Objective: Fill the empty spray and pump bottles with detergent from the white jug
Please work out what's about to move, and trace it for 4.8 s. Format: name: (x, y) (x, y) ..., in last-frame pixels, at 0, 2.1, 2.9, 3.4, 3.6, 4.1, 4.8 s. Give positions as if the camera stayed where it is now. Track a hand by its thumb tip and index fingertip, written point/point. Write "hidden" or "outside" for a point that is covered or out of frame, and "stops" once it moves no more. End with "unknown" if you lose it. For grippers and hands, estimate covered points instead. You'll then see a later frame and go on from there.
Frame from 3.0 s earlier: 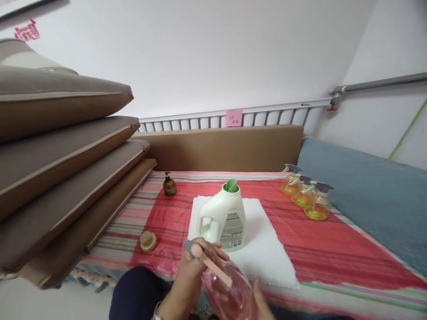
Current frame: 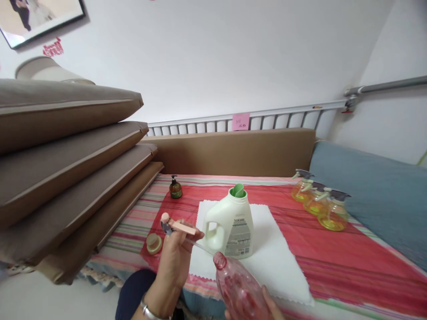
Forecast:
clear pink spray bottle: hidden hidden (340, 231) (335, 225) (336, 224) (338, 219) (335, 215)
grey and pink trigger spray head: (173, 228) (223, 218) stops
white detergent jug with green spout: (231, 226) (247, 223) (248, 238) (246, 237) (245, 237) stops
left hand: (188, 225)/(185, 227) (225, 222)/(229, 204) (225, 226)/(234, 212) (223, 227)/(233, 211) stops

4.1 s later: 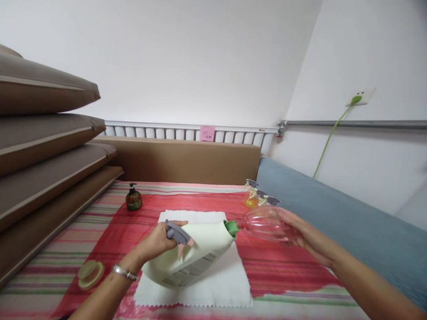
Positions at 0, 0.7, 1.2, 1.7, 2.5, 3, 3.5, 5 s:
clear pink spray bottle: (268, 224) (266, 221) (263, 215) (245, 210) (247, 210) (255, 211) (257, 230) (195, 275)
grey and pink trigger spray head: (178, 235) (178, 236) (178, 237) (176, 238) (174, 239) (175, 240) (157, 232) (95, 227)
white detergent jug with green spout: (192, 252) (192, 253) (191, 253) (189, 253) (190, 254) (190, 255) (180, 244) (184, 210)
left hand: (177, 243)/(189, 225) (175, 245)/(187, 225) (176, 244)/(187, 226) (174, 245)/(185, 226) (171, 248)/(182, 227) (171, 250)/(182, 227) (162, 239)/(167, 220) (109, 224)/(117, 214)
right hand: (277, 213)/(269, 208) (272, 207)/(268, 203) (265, 201)/(263, 195) (243, 212)/(239, 187) (244, 209)/(243, 186) (251, 207)/(251, 188) (273, 221)/(257, 218) (209, 267)/(200, 260)

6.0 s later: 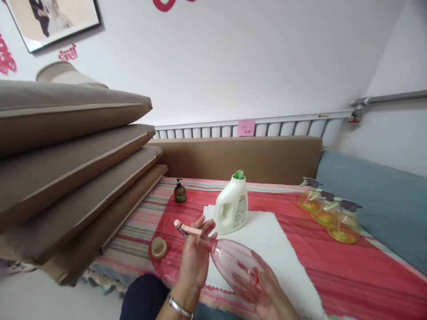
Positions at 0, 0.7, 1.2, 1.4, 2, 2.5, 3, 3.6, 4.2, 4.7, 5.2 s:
clear pink spray bottle: (238, 268) (241, 273) (232, 284) (233, 283) (235, 292) (236, 294) (237, 290) (234, 292) (235, 292) (239, 295) (238, 299)
grey and pink trigger spray head: (186, 230) (198, 235) (201, 232) (196, 231) (201, 238) (200, 239) (198, 238) (196, 237) (192, 241) stops
left hand: (196, 223)/(202, 218) (209, 232)/(218, 230) (210, 235)/(218, 243) (209, 234)/(216, 241) (214, 241)/(221, 254) (212, 241)/(220, 255) (212, 240)/(219, 254) (209, 239)/(216, 253) stops
right hand: (255, 260)/(253, 250) (260, 273)/(256, 256) (251, 272)/(233, 279) (245, 270)/(236, 269) (256, 272)/(233, 278) (255, 283)/(227, 302) (253, 307)/(246, 274) (247, 315)/(242, 272) (250, 303)/(249, 270) outside/(253, 274) (246, 319)/(250, 277)

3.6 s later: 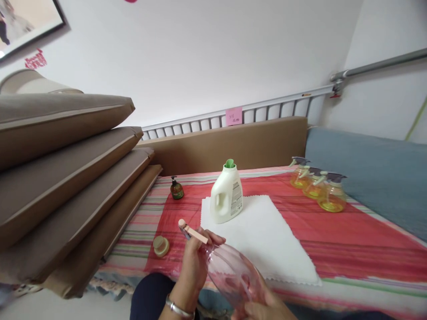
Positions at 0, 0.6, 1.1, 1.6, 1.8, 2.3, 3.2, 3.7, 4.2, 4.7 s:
clear pink spray bottle: (233, 276) (234, 275) (237, 277) (236, 281) (234, 286) (232, 280) (231, 279) (227, 272) (227, 281) (228, 280)
right hand: (244, 294)/(240, 256) (246, 283)/(247, 253) (243, 301)/(249, 256) (243, 299)/(247, 259) (246, 271)/(231, 274) (246, 289)/(242, 262) (240, 282)/(226, 256) (251, 263)/(232, 264) (245, 266)/(223, 287) (253, 283)/(229, 277)

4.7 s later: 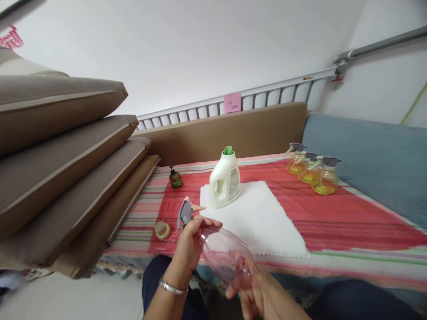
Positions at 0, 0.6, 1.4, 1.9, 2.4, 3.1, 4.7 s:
clear pink spray bottle: (226, 255) (226, 264) (227, 263) (223, 258) (226, 259) (229, 253) (231, 251)
grey and pink trigger spray head: (187, 212) (185, 219) (182, 223) (179, 222) (186, 221) (193, 216) (188, 219)
left hand: (202, 218)/(210, 223) (202, 219)/(209, 227) (206, 222)/(213, 226) (204, 220)/(212, 225) (207, 222)/(213, 226) (200, 220)/(209, 213) (203, 223)/(199, 217)
right hand: (249, 257)/(227, 253) (243, 250)/(219, 266) (241, 249)/(220, 278) (240, 262)/(227, 287) (243, 249)/(221, 258) (246, 246)/(225, 254) (251, 244)/(234, 243)

